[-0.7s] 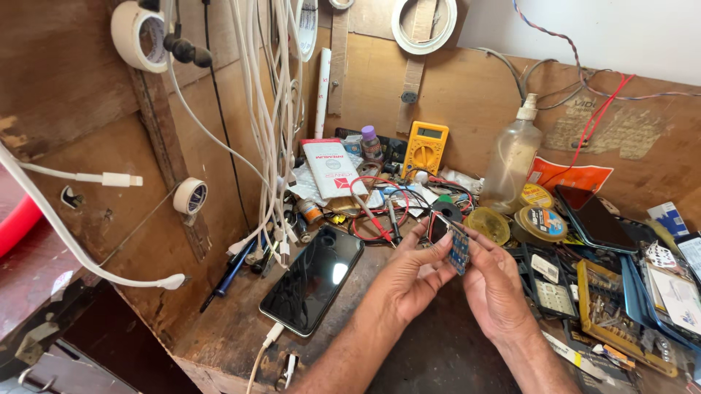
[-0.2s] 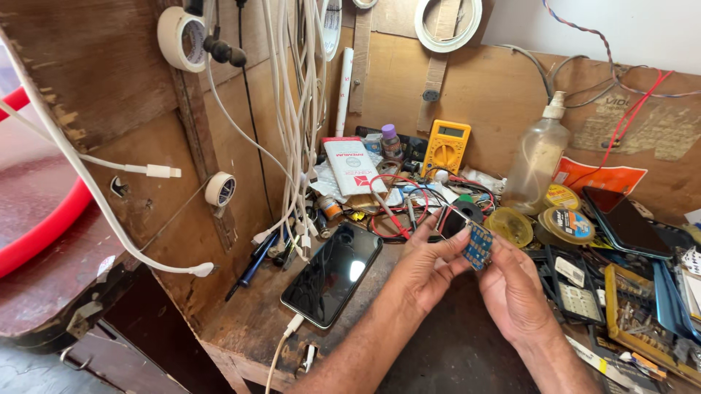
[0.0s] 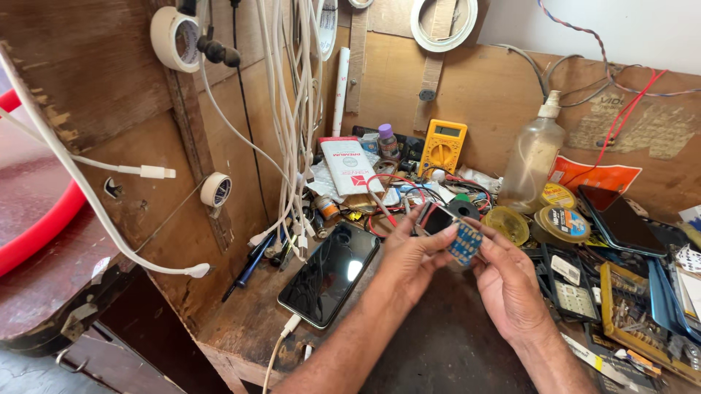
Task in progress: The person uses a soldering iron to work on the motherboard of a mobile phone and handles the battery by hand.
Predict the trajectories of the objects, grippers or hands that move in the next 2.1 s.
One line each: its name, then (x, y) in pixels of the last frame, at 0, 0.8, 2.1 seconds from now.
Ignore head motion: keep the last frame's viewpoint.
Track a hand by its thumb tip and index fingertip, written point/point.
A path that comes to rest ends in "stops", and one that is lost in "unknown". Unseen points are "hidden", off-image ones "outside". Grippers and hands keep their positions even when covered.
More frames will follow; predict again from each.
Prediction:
keypad phone motherboard with small screen: (451, 232) (429, 247) (427, 235)
left hand: (452, 230)/(433, 202) (442, 249)/(420, 208) (444, 253)/(413, 206)
right hand: (490, 240)/(472, 223) (440, 233)/(441, 223) (321, 227)/(295, 216)

